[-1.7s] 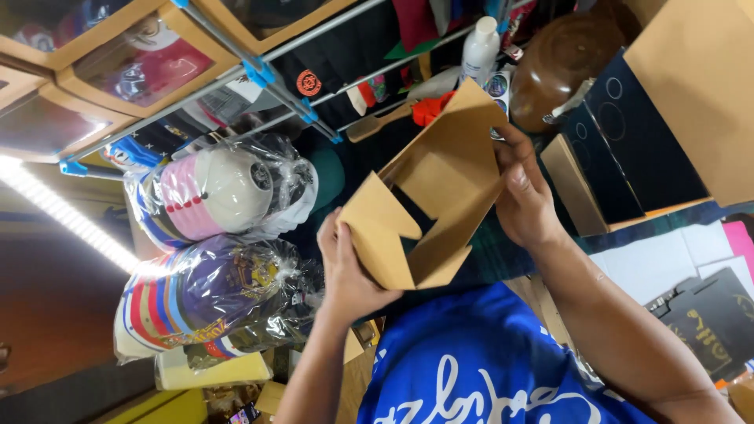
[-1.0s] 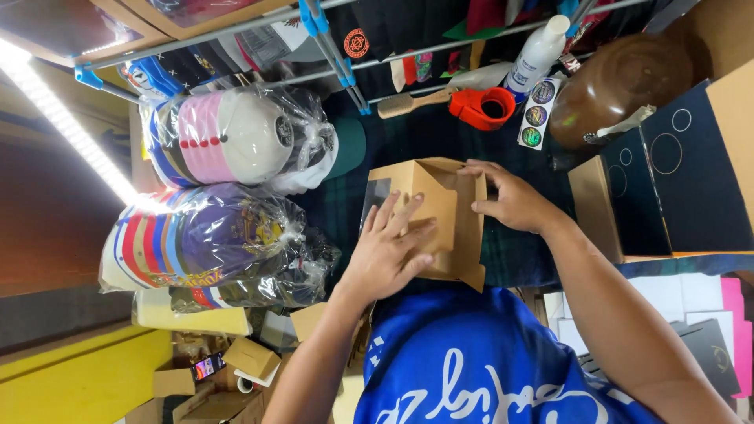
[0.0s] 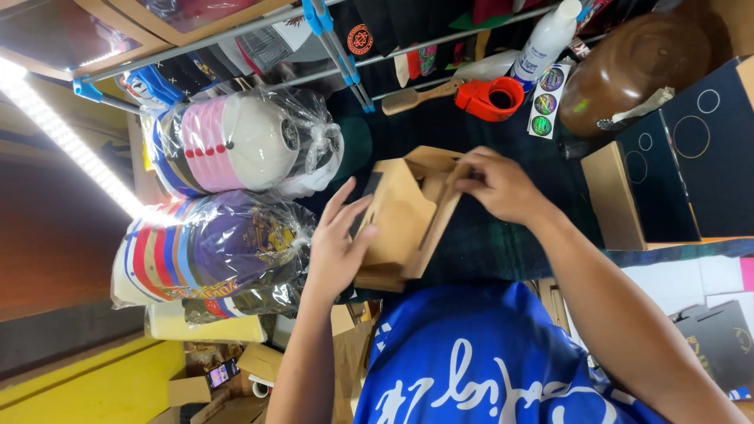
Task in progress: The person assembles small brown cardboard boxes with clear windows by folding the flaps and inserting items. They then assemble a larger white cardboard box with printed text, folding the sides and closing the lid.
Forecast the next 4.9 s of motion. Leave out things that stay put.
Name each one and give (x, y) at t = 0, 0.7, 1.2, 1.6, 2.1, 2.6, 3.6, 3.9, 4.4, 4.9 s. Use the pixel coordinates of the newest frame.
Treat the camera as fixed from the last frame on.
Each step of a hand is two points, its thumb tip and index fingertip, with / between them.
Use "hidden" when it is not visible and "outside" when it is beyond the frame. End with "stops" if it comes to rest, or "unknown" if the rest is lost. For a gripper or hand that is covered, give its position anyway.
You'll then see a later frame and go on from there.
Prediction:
small brown cardboard box with clear window: (406, 218) (465, 201) (464, 216) (456, 230) (447, 232) (434, 235) (431, 230) (442, 226) (439, 231) (434, 230)
left hand: (380, 227)/(372, 199) (463, 251)/(451, 213) (451, 244)/(440, 244) (440, 222)/(438, 201) (447, 239)/(422, 229) (416, 213)/(407, 198) (409, 230)/(396, 164) (426, 232)/(407, 168) (407, 237)/(397, 181) (398, 241)/(397, 187)
right hand: (450, 186)/(454, 177) (445, 294)/(463, 288) (526, 224)/(549, 135) (501, 248)/(481, 200) (470, 312)/(439, 272) (444, 301)/(452, 297) (452, 310)/(454, 302) (443, 281)/(454, 271) (447, 261)/(445, 244) (445, 254)/(438, 247)

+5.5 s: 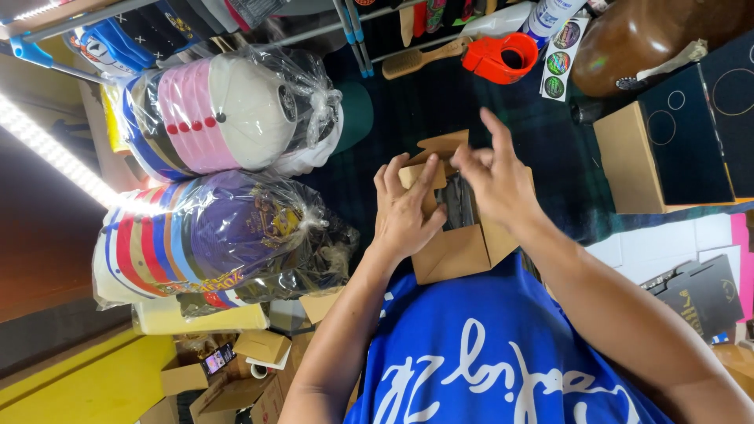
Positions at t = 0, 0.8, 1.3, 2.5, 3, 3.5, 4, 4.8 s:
left hand: (442, 208)/(435, 155) (449, 207)/(420, 161) (453, 216)/(447, 159) (445, 216)/(437, 156) (441, 216)/(421, 152) (441, 222)/(420, 159) (434, 203)/(416, 159) (435, 211)/(417, 166)
right hand: (460, 145)/(483, 114) (457, 186)/(457, 161) (526, 172)/(513, 143) (449, 209)/(452, 187) (443, 204)/(445, 186) (448, 191)/(460, 150) (444, 201)/(449, 175) (452, 192)/(447, 173)

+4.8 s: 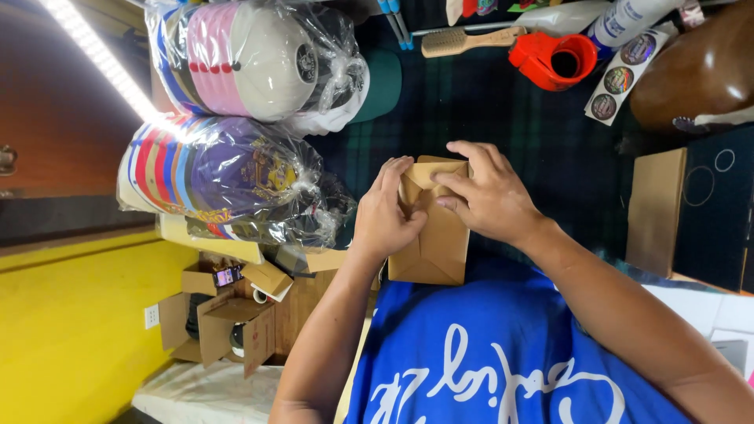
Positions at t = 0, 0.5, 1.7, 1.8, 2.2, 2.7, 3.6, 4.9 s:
small brown cardboard box with clear window: (429, 224) (438, 223) (432, 210) (415, 164) (439, 173) (443, 181) (434, 181) (427, 152)
left hand: (417, 211)/(411, 162) (436, 194)/(435, 152) (428, 200)/(395, 150) (457, 232)/(452, 181) (391, 191)/(352, 145) (405, 236)/(425, 230) (420, 213)/(421, 206) (394, 178)/(387, 135)
right hand: (437, 198)/(439, 177) (439, 191)/(446, 185) (478, 164)/(470, 145) (562, 167)/(497, 168) (479, 229)/(525, 162) (486, 209)/(513, 167) (470, 219)/(506, 169) (458, 206)/(493, 185)

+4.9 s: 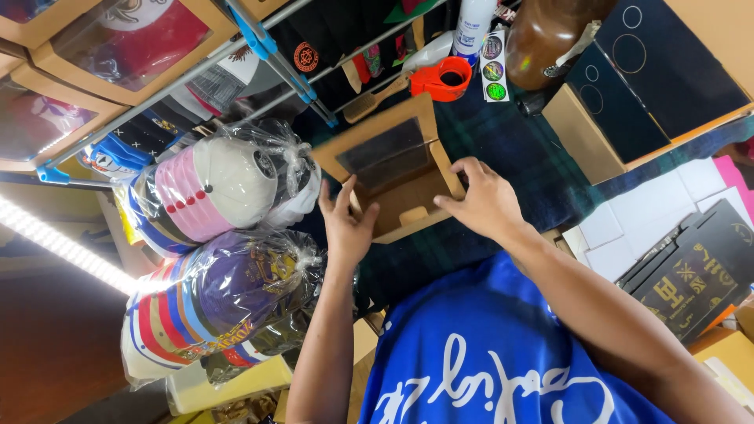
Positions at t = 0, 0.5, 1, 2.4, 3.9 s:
small brown cardboard box with clear window: (391, 174) (406, 203) (415, 199) (407, 194) (408, 203)
left hand: (377, 208)/(354, 178) (363, 207)/(347, 184) (363, 250)/(350, 215) (413, 233)/(405, 234) (370, 237)/(353, 217)
right hand: (440, 202)/(455, 172) (471, 183)/(461, 128) (468, 221)/(456, 181) (461, 211)/(455, 204) (463, 212)/(480, 177)

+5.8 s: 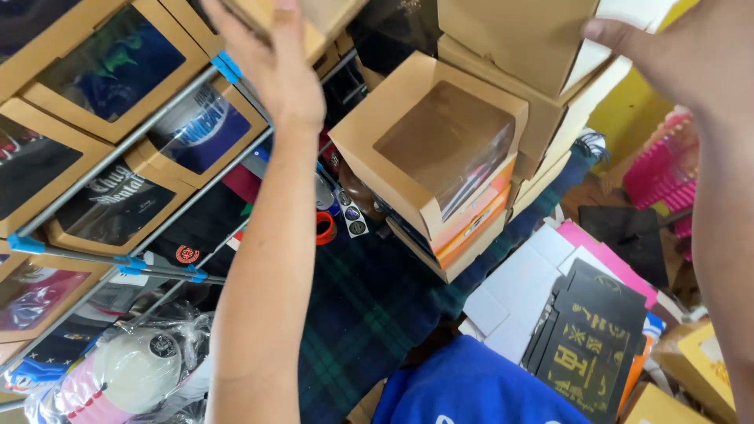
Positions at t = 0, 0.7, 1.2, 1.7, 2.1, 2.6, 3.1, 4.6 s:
small brown cardboard box with clear window: (300, 16) outside hidden hidden hidden hidden hidden hidden
white flat cardboard box with printed text: (524, 289) (524, 289) (524, 289) (524, 289) (523, 293) (544, 296) (607, 357) (336, 324)
left hand: (284, 3)/outside outside unknown
right hand: (595, 19)/outside (615, 53)/outside unknown

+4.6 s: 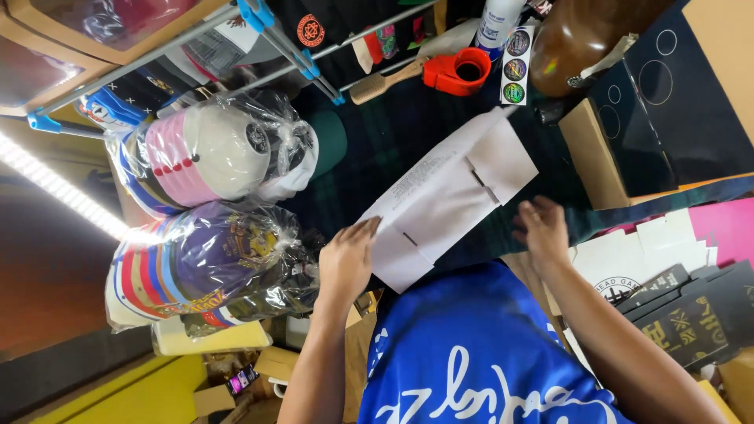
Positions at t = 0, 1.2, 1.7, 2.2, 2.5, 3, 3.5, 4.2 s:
white flat cardboard box with printed text: (445, 198) (452, 177) (431, 181) (438, 197) (443, 195) (450, 123) (397, 275) (423, 189)
left hand: (371, 237)/(379, 218) (369, 224)/(326, 223) (342, 210)/(346, 214) (400, 266)/(365, 234) (442, 289)/(451, 230) (294, 149)/(329, 154) (230, 344)/(285, 369) (417, 273)/(434, 250)
right hand: (523, 203)/(537, 199) (580, 177)/(543, 170) (521, 182)/(559, 145) (514, 230)/(532, 211) (534, 201)/(545, 191) (547, 148)/(477, 177) (493, 164)/(474, 152) (471, 60)/(456, 47)

